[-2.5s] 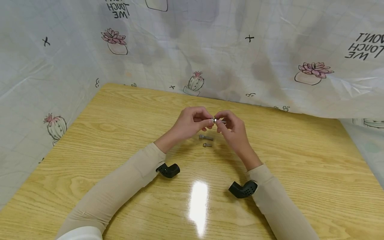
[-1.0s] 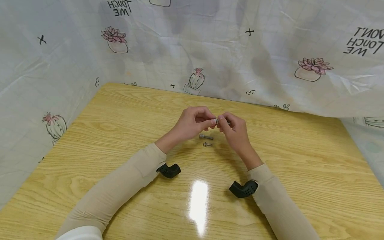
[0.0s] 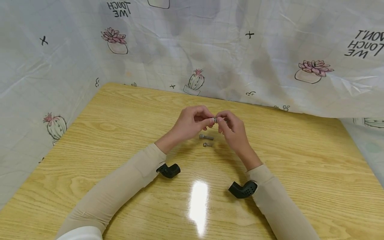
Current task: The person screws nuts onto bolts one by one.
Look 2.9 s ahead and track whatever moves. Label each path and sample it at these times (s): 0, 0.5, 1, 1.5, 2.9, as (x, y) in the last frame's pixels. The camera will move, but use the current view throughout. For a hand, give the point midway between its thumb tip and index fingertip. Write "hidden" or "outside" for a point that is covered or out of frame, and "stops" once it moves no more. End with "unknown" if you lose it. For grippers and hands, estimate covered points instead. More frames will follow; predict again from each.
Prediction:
long silver bolt: (218, 120) (221, 121) (219, 121) (218, 125) (205, 127)
silver hex nut: (216, 120) (216, 121) (214, 121) (215, 124) (201, 127)
left hand: (213, 121) (214, 122) (211, 121) (213, 124) (199, 128)
right hand: (216, 120) (216, 121) (213, 120) (215, 123) (209, 128)

